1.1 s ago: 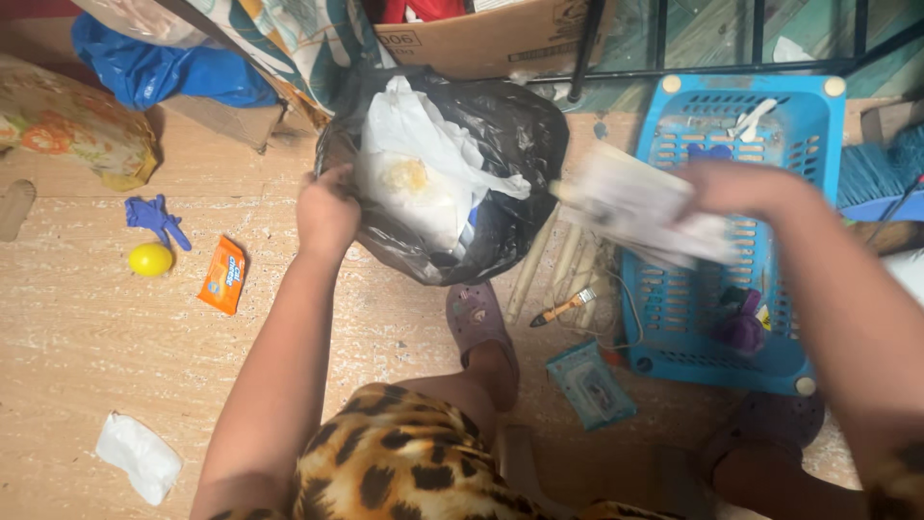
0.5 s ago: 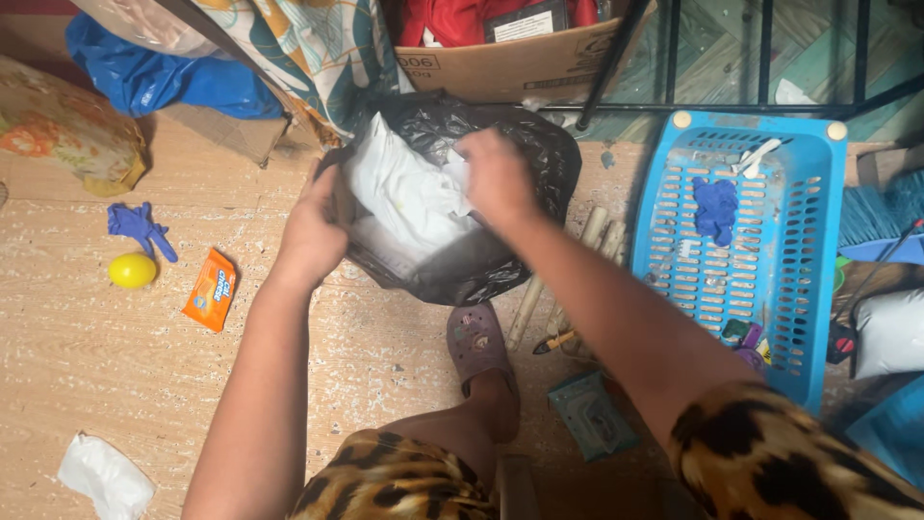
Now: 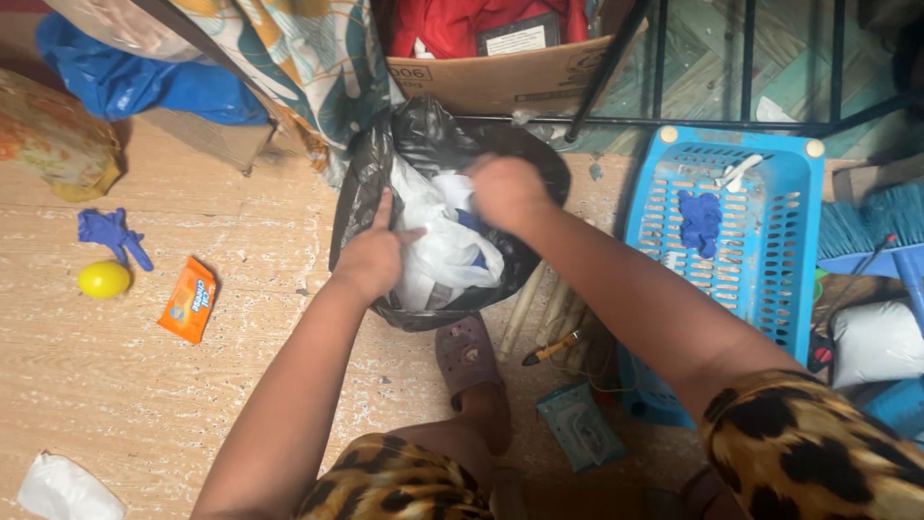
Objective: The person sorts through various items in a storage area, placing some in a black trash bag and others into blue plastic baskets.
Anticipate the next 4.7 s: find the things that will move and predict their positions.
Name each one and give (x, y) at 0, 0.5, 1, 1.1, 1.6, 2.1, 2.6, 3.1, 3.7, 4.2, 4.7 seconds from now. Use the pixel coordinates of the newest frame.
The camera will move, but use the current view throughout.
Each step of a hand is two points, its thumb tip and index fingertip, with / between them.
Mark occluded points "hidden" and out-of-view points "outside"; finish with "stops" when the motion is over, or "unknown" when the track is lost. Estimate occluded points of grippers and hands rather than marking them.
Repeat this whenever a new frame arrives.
black trash bag: (448, 217) (462, 205) (454, 204) (453, 202) (459, 201) (441, 196) (434, 214) (434, 205) (459, 195) stops
bundle of white papers: (452, 191) (473, 213) stops
white plastic bag: (437, 243) (440, 216) (440, 216) (440, 216) (416, 175) (476, 192) stops
blue rubber glove: (700, 221) (700, 221) (700, 221) (700, 221) (700, 221) (700, 221) (690, 209) (691, 178) (472, 225) stops
small cream cap: hidden (538, 136) (482, 168) (471, 175) (415, 208) (469, 194) stops
small dark green object: (721, 337) (721, 337) (721, 337) (721, 337) (721, 337) (721, 337) (721, 337) (721, 337) (721, 337) (732, 323) (586, 234)
left hand: (386, 251)/(425, 230) (361, 205)/(369, 183) (364, 208)/(362, 161) (364, 210)/(363, 163) (356, 200)/(348, 138) (344, 201)/(333, 130) (345, 204)/(344, 158) (461, 304)/(458, 288) (475, 321)/(484, 300) (481, 304)/(482, 293) (490, 299)/(509, 295)
right hand: (486, 188)/(490, 187) (546, 119)/(539, 112) (503, 182)/(494, 182) (509, 203)/(502, 198) (437, 207)/(422, 172) (635, 156)/(636, 148) (690, 216)/(701, 194) (701, 174)/(711, 167) (609, 221)/(618, 182) (726, 330)/(723, 317) (577, 247)/(588, 235)

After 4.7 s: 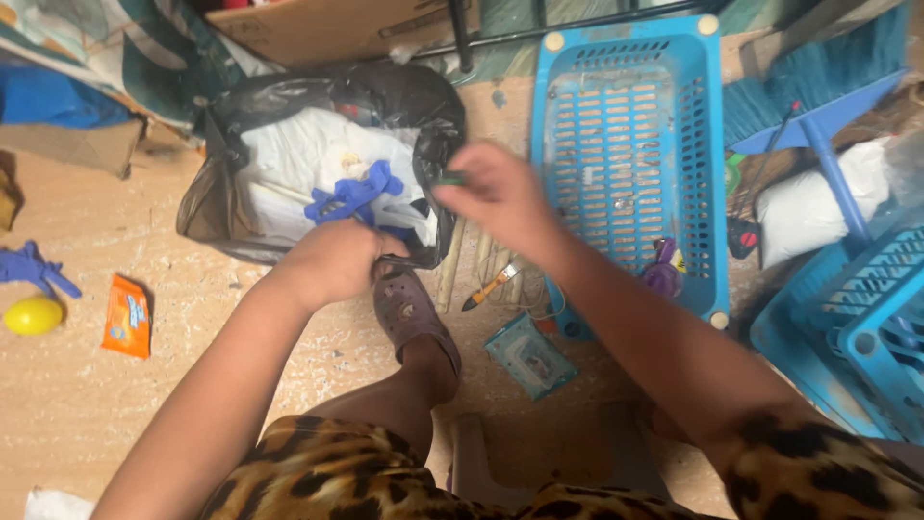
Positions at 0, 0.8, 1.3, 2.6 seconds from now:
black trash bag: (329, 165) (313, 179) stops
purple pouch: (661, 274) (661, 274) (661, 274) outside
left hand: (377, 268)/(400, 258) (640, 305)/(677, 225) (521, 232)/(546, 207) (572, 289)/(582, 246)

